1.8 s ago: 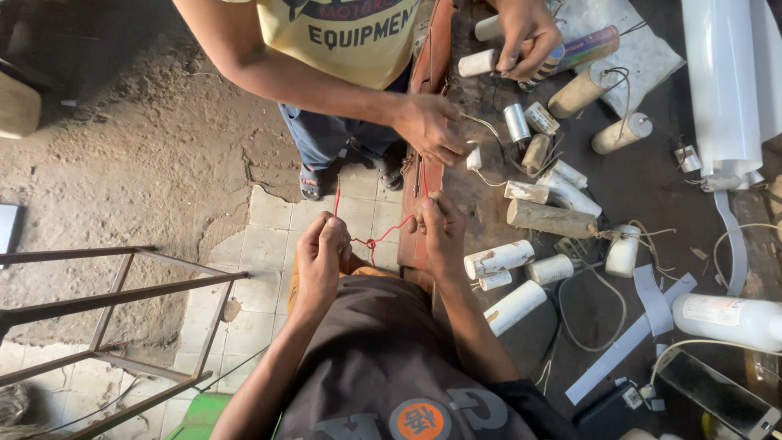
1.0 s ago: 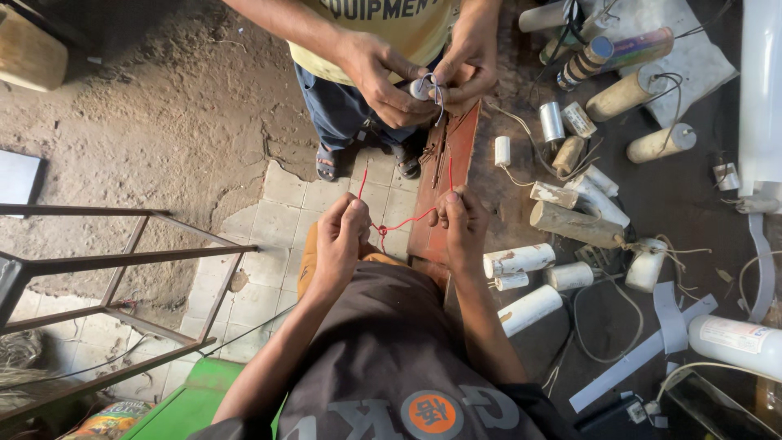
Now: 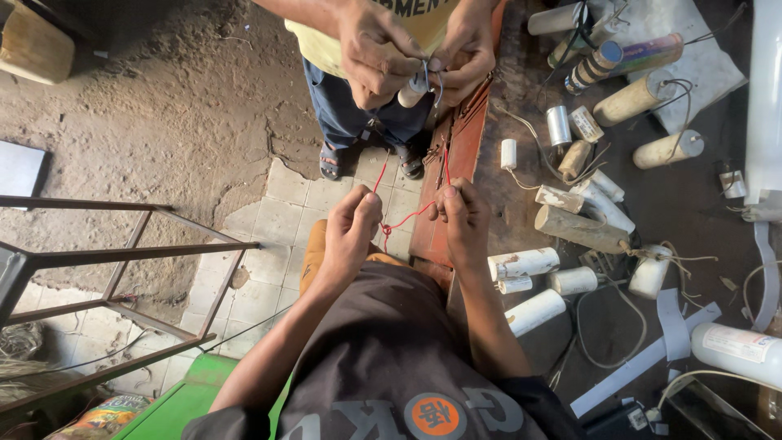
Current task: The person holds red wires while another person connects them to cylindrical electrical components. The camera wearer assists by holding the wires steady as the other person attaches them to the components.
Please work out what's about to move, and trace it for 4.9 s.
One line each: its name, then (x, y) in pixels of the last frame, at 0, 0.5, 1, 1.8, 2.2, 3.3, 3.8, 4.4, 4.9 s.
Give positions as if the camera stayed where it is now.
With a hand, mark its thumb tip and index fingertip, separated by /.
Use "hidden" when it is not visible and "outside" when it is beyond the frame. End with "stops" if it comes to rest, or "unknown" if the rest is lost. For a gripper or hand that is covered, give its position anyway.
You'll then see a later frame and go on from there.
knotted red wire leads: (387, 229) (385, 222) (384, 223) (392, 221) (395, 221) (398, 246) (391, 236) (384, 238) (382, 238)
left hand: (370, 194)/(374, 217) (374, 188)/(375, 210) (383, 185)/(383, 209) (393, 180)/(393, 203) (397, 181)/(397, 204) (399, 182)/(406, 190) (392, 196)/(395, 213) (386, 197)/(385, 218) (383, 197)/(383, 219)

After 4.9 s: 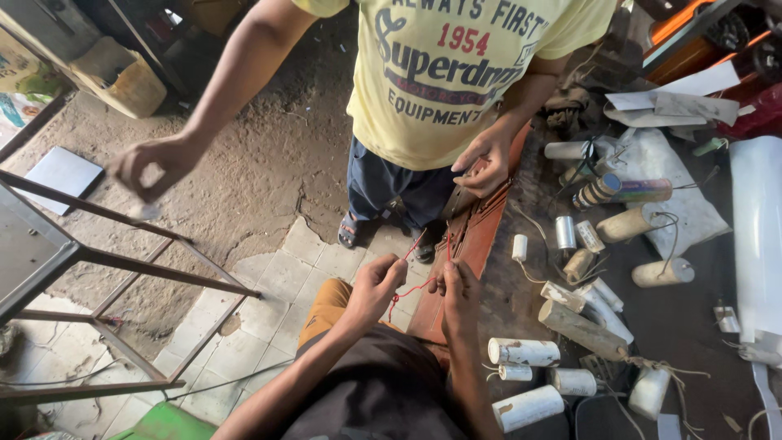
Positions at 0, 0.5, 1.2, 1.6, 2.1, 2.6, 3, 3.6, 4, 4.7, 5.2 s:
knotted red wire leads: (395, 297) (396, 307) (428, 294) (432, 294) (435, 296) (433, 286) (432, 286) (426, 283) stops
left hand: (404, 261)/(398, 280) (401, 266)/(398, 287) (403, 266)/(400, 287) (391, 266)/(393, 288) (384, 262)/(386, 285) (379, 237)/(385, 257) (388, 238)/(389, 260) (393, 234)/(394, 255) (399, 233)/(399, 254) (409, 234)/(405, 252) (407, 235)/(404, 252)
right hand: (449, 264)/(442, 280) (451, 268)/(441, 283) (456, 270)/(449, 283) (464, 275)/(456, 287) (479, 282)/(479, 302) (523, 264)/(517, 285) (519, 241)/(514, 262) (499, 233)/(495, 252) (494, 230)/(490, 251) (487, 238)/(483, 259) (490, 241)/(487, 263)

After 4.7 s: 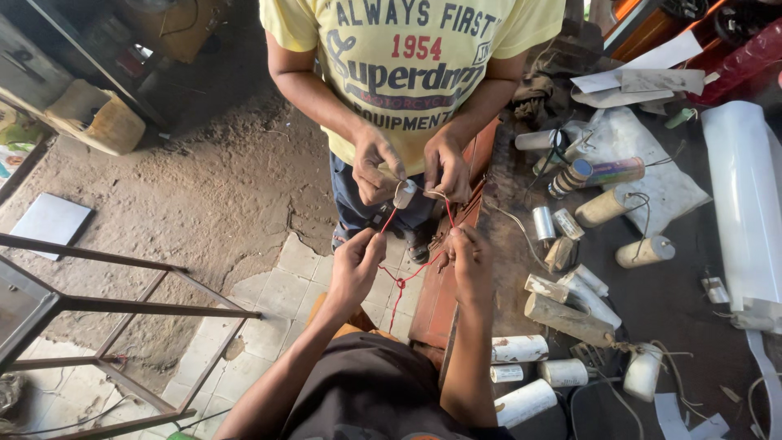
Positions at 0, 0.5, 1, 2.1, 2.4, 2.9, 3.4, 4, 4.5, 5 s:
knotted red wire leads: (401, 282) (400, 284) (394, 282) (396, 283) (397, 284) (396, 285) (398, 284) (398, 306) (383, 300) (388, 296)
left hand: (380, 235)/(378, 254) (379, 236)/(378, 254) (378, 236)/(377, 255) (379, 234)/(378, 252) (380, 234)/(379, 250) (379, 235)/(376, 251) (381, 234)/(376, 250) (391, 251)/(395, 247) (368, 266)/(365, 282) (366, 265)/(364, 285)
right hand: (457, 232)/(455, 252) (460, 234)/(460, 256) (455, 237)/(458, 259) (452, 235)/(453, 257) (450, 236)/(451, 257) (450, 234)/(449, 254) (455, 229)/(453, 250) (435, 216)/(434, 238) (440, 255)/(440, 273) (439, 252)/(439, 273)

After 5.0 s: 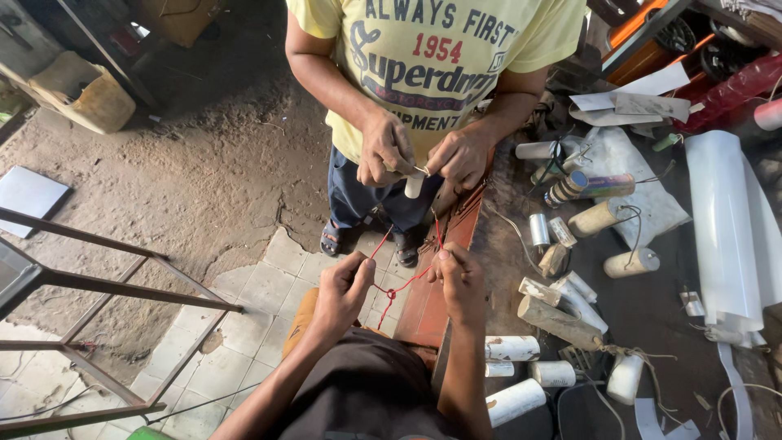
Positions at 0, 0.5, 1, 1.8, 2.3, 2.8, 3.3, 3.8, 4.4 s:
knotted red wire leads: (391, 293) (393, 295) (394, 299) (390, 293) (391, 294) (380, 319) (368, 298) (385, 277) (399, 282)
left hand: (371, 261)/(367, 281) (374, 265)/(368, 284) (374, 265)/(370, 280) (368, 268)/(362, 284) (374, 268)/(369, 285) (376, 280)/(374, 291) (361, 273)/(358, 286) (362, 262)/(358, 280) (366, 265)/(363, 282)
right hand: (445, 254)/(442, 274) (447, 254)/(445, 274) (456, 254)/(451, 272) (448, 256)/(444, 276) (450, 262)/(446, 280) (450, 264)/(445, 286) (432, 256)/(428, 275) (426, 253)/(421, 271) (438, 254)/(430, 271)

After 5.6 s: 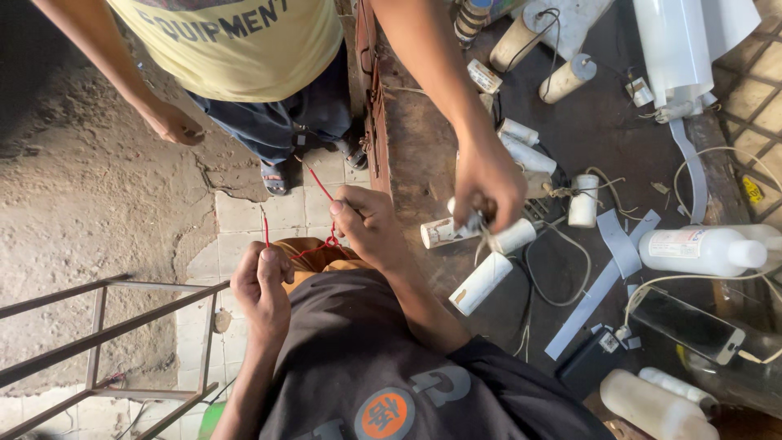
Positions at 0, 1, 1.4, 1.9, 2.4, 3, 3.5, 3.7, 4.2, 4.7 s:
knotted red wire leads: (331, 241) (293, 275) (288, 268) (286, 266) (283, 266) (282, 267) (293, 281) (303, 278) (303, 268) (297, 278)
left hand: (264, 250)/(281, 266) (273, 236)/(282, 254) (260, 224)/(271, 239) (257, 221)/(270, 237) (258, 221)/(270, 236) (256, 215)/(267, 235) (263, 222)/(278, 227) (266, 219)/(277, 212) (270, 221)/(285, 232) (274, 228)/(284, 245)
right hand: (333, 204)/(340, 223) (357, 210)/(351, 224) (351, 202)/(347, 217) (340, 186)/(336, 202) (334, 186)/(333, 202) (330, 188)/(331, 206) (337, 195)/(343, 211) (343, 174)/(348, 192) (340, 187)/(340, 202) (333, 191)/(334, 207)

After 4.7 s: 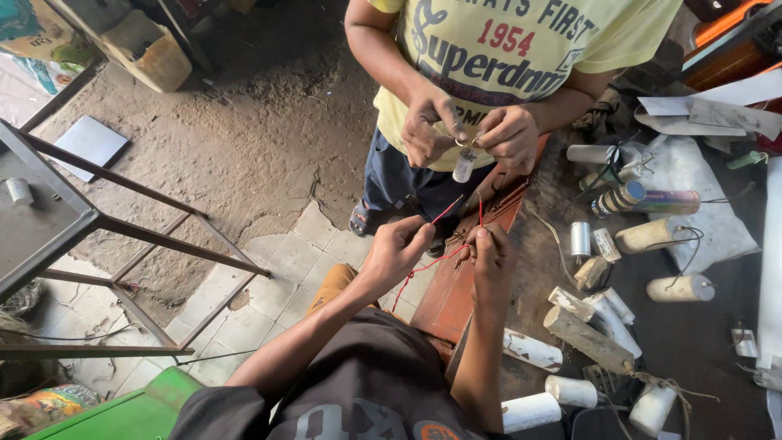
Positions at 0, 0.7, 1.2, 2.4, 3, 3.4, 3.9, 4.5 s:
knotted red wire leads: (411, 274) (416, 277) (424, 269) (436, 269) (432, 264) (407, 270) (388, 285) (400, 287)
left hand: (429, 226)/(421, 243) (423, 236)/(421, 250) (421, 235)/(414, 252) (409, 248)/(405, 267) (382, 240)/(383, 262) (374, 247)/(375, 270) (369, 264)/(372, 286) (375, 264)/(384, 265)
right hand: (481, 230)/(472, 242) (483, 234)/(472, 245) (484, 236)/(474, 247) (465, 251)/(458, 266) (469, 253)/(459, 268) (438, 269)/(423, 271) (414, 277)/(400, 281) (426, 278)/(411, 282)

